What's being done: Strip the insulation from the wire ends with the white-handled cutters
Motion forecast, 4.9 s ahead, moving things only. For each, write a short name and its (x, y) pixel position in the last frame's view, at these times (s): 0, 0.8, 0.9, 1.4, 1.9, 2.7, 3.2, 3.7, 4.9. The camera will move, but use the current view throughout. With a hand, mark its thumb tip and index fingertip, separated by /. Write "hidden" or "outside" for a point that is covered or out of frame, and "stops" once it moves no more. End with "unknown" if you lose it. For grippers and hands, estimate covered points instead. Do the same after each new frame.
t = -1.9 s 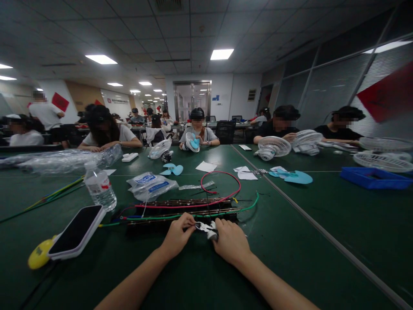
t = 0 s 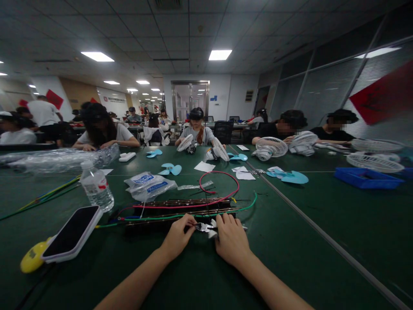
right hand: (221, 234)/(217, 223) (219, 236)/(216, 227) (218, 235)/(216, 225) (217, 235)/(216, 226) (216, 235)/(215, 226) (218, 239)/(216, 229) (221, 244)/(214, 237) (218, 242)/(214, 236) (218, 239)/(215, 231)

